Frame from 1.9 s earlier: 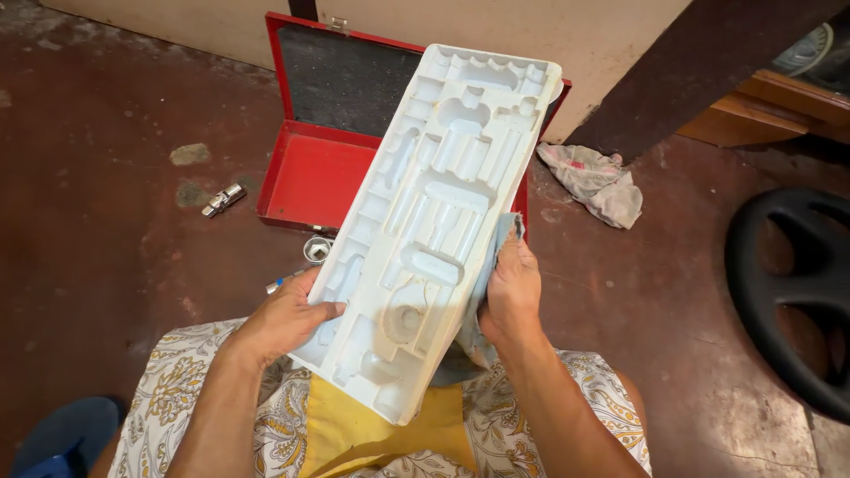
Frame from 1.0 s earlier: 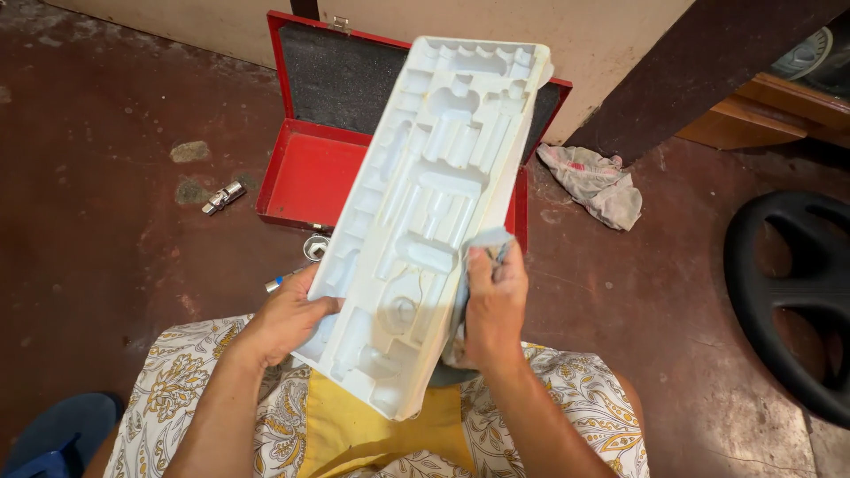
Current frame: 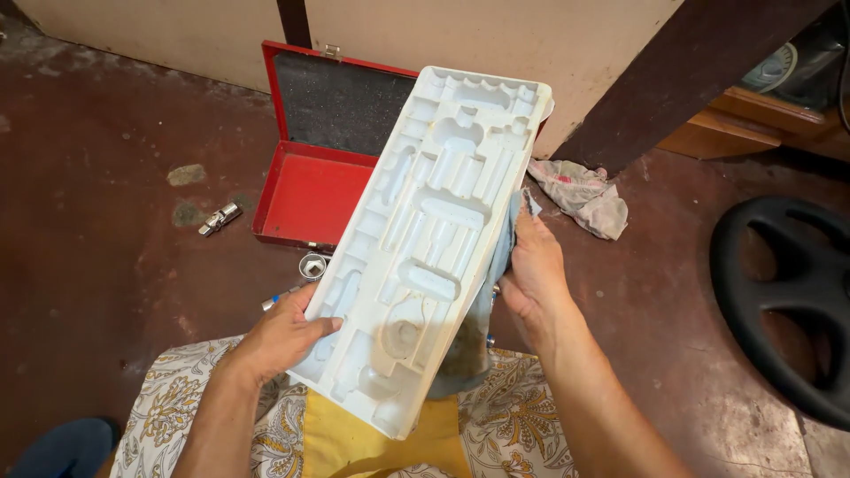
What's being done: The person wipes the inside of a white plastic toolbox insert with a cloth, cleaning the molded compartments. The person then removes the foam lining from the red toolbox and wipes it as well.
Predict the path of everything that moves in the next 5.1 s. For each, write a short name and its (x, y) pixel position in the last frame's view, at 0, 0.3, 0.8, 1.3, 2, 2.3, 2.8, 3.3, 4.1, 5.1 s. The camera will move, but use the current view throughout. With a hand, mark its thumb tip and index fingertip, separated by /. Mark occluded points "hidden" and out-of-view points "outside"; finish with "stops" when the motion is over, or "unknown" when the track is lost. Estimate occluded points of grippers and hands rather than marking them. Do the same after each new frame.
white molded plastic toolbox insert: (425, 246) (437, 264) (441, 275) (448, 288) (403, 197) (429, 214) (404, 176) (347, 201) (353, 225) (325, 205)
stained light blue cloth: (486, 299) (512, 287) (520, 284) (546, 281) (483, 338) (471, 315) (489, 333) (467, 290) (426, 280) (434, 282)
left hand: (340, 322)/(347, 293) (338, 324)/(344, 287) (347, 328)/(357, 299) (341, 331)/(357, 305) (342, 296)/(349, 269) (346, 302)/(352, 273) (339, 291)/(339, 258) (325, 291)/(334, 259) (336, 303)/(342, 267) (308, 271)/(315, 252)
right hand: (520, 201)/(498, 198) (562, 187)/(532, 186) (566, 198)/(542, 185) (627, 176)/(584, 171) (447, 313)/(426, 317) (487, 276)/(457, 269) (461, 276)/(424, 280) (462, 264)/(436, 280) (365, 321)/(380, 262) (436, 297)/(436, 290)

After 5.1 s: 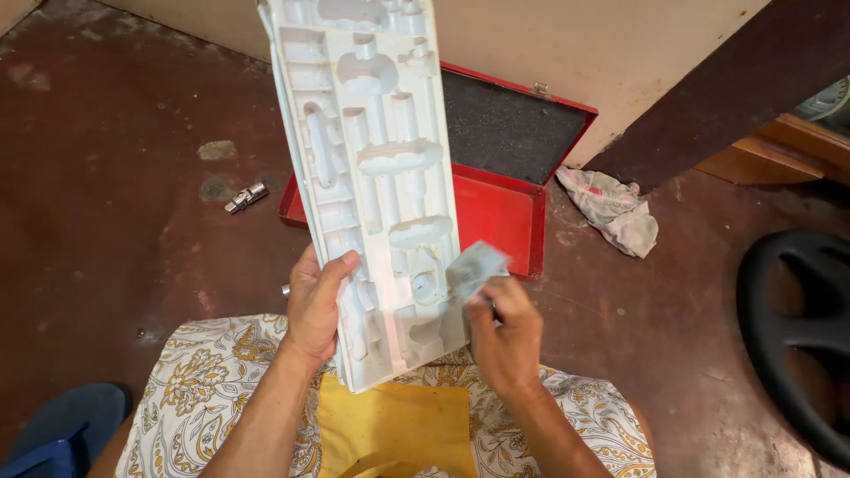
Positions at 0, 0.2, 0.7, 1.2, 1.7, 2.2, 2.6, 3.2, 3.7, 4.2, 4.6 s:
white molded plastic toolbox insert: (375, 193) (402, 194) (384, 180) (375, 185) (572, 124) (398, 235) (416, 250) (393, 204) (398, 197) (391, 204) (387, 207)
stained light blue cloth: (470, 281) (471, 304) (467, 307) (502, 307) (508, 366) stops
left hand: (352, 256)/(358, 238) (373, 272)/(380, 245) (353, 263)/(357, 236) (328, 247)/(345, 230) (409, 304)/(397, 228) (333, 350)/(359, 238) outside (377, 159)/outside (394, 163)/(369, 73) (358, 232)/(359, 211) (363, 225)/(356, 214)
right hand: (473, 296)/(473, 289) (413, 344)/(434, 302) (457, 312)/(449, 294) (504, 287)/(505, 278) (698, 261)/(584, 225) (569, 301)/(552, 261) (521, 308)/(530, 264) (562, 265)/(550, 216) (564, 256)/(551, 209) (572, 263)/(544, 225) (571, 269)/(539, 229)

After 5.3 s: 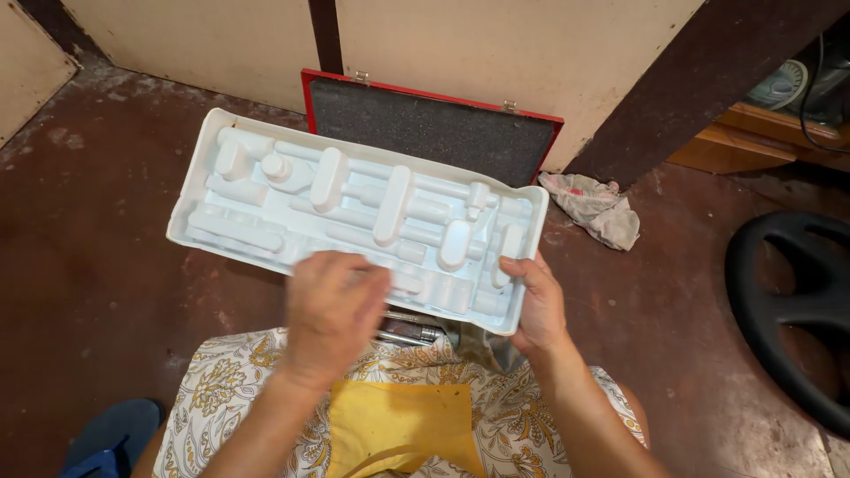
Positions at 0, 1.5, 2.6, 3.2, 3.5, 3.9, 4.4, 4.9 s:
white molded plastic toolbox insert: (361, 222) (357, 246) (475, 258) (422, 211) (391, 211) (422, 208) (398, 254) (374, 272)
left hand: (387, 283)/(388, 267) (296, 261)/(246, 231) (319, 282)/(335, 274) (266, 259)/(287, 248) (242, 252)/(268, 238) (245, 256)/(278, 248) (207, 271)/(251, 269) (272, 307)/(250, 263)
right hand: (506, 265)/(499, 230) (519, 275)/(503, 252) (347, 245)/(341, 172) (375, 334)/(386, 215) (451, 305)/(499, 206) (455, 309)/(504, 210) (543, 277)/(533, 244) (540, 264)/(521, 218)

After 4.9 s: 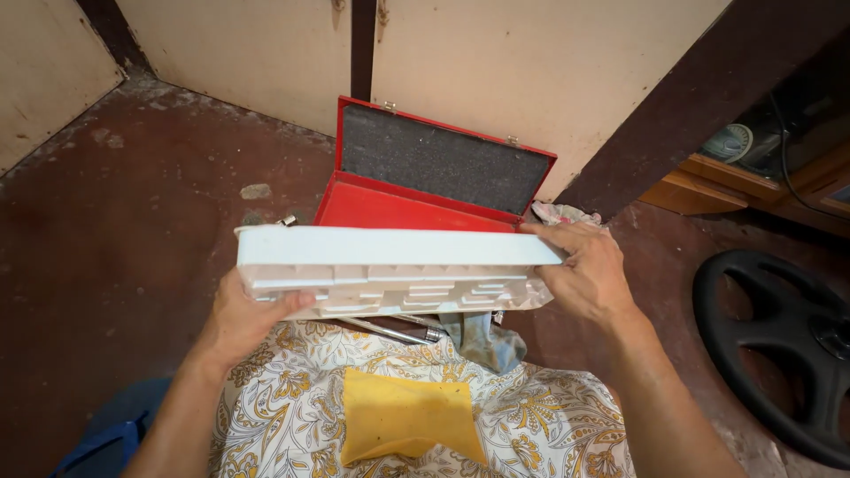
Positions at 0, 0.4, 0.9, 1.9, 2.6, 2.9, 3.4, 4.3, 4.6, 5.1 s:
white molded plastic toolbox insert: (398, 268) (417, 264) (416, 251) (448, 157) (427, 197) (412, 208) (414, 211) (432, 223) (436, 217) (440, 220)
stained light blue cloth: (483, 341) (483, 341) (483, 341) (419, 275) (434, 263) (456, 252) (453, 234) (456, 229) stops
left hand: (306, 295)/(287, 256) (298, 267)/(293, 253) (309, 257)/(306, 250) (334, 214)/(351, 205) (310, 235)/(327, 233) (296, 236)/(313, 240) (307, 234)/(321, 236) (331, 230)/(342, 231) (334, 230)/(346, 229) (349, 247)/(348, 231)
right hand: (542, 268)/(527, 229) (543, 243)/(593, 200) (556, 268)/(541, 264) (462, 274)/(433, 256) (491, 250)/(457, 242) (521, 239)/(496, 230) (463, 257)/(473, 220) (429, 280)/(426, 250) (430, 272)/(427, 247) (440, 280)/(430, 252)

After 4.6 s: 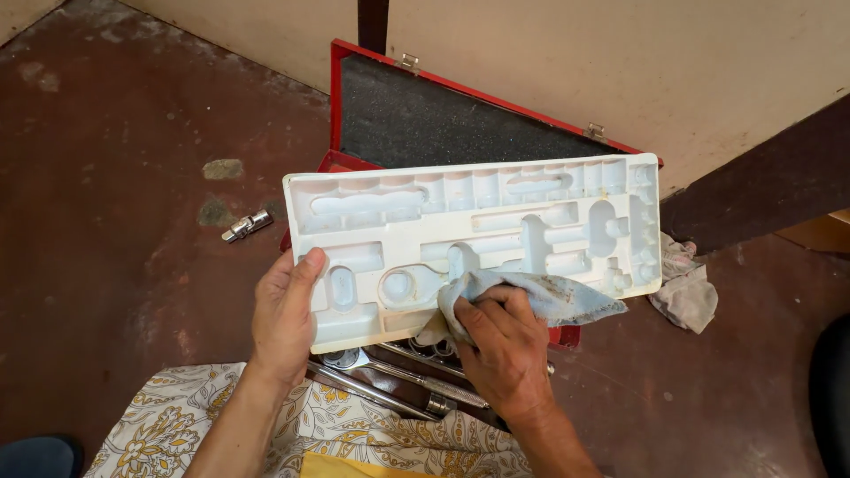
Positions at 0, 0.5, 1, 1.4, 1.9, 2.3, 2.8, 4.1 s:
white molded plastic toolbox insert: (474, 248) (479, 249) (485, 258) (478, 226) (441, 228) (459, 231) (511, 255) (449, 255)
stained light blue cloth: (515, 300) (509, 303) (488, 310) (540, 304) (473, 371) (464, 336) (476, 315) (467, 318)
left hand: (313, 255)/(336, 248) (337, 276)/(341, 247) (344, 290)/(351, 265) (285, 274)/(308, 248) (287, 265)/(299, 252) (304, 266)/(317, 253) (353, 274)/(369, 269) (232, 255)/(319, 235)
right hand: (452, 331)/(453, 299) (465, 342)/(457, 304) (463, 344)/(469, 300) (508, 319)/(554, 288) (494, 334)/(484, 317) (462, 332)/(478, 287) (416, 369)/(423, 306) (452, 328)/(446, 296)

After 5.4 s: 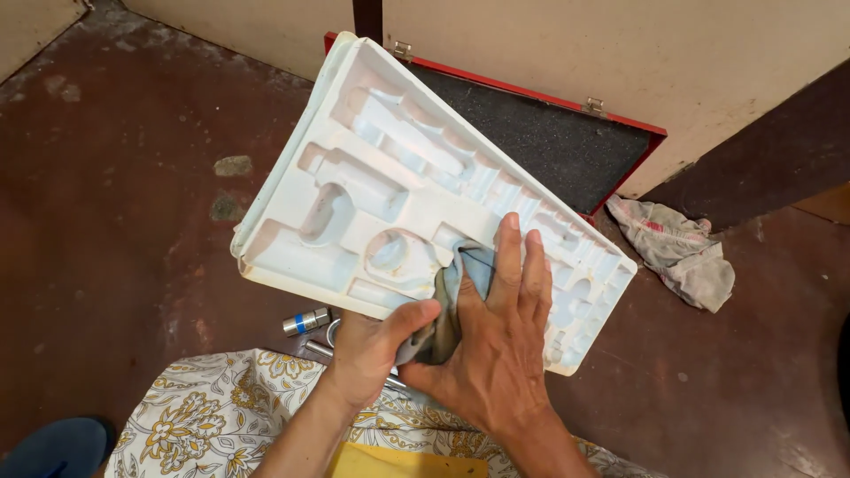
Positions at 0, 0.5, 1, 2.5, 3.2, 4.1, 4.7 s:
white molded plastic toolbox insert: (432, 223) (429, 226) (420, 210) (345, 192) (342, 195) (330, 180) (312, 179)
stained light blue cloth: (454, 303) (446, 302) (461, 287) (467, 298) (463, 305) (452, 327) (527, 295)
left hand: (425, 308)/(421, 273) (421, 302)/(413, 265) (430, 306)/(423, 284) (335, 288)/(376, 227) (421, 332)/(426, 291) (380, 298)/(394, 258) (337, 282)/(354, 258)
right hand: (407, 357)/(464, 261) (399, 358)/(445, 263) (427, 338)/(460, 245) (415, 353)/(468, 246) (428, 338)/(451, 272) (425, 350)/(432, 316) (515, 277)/(544, 240)

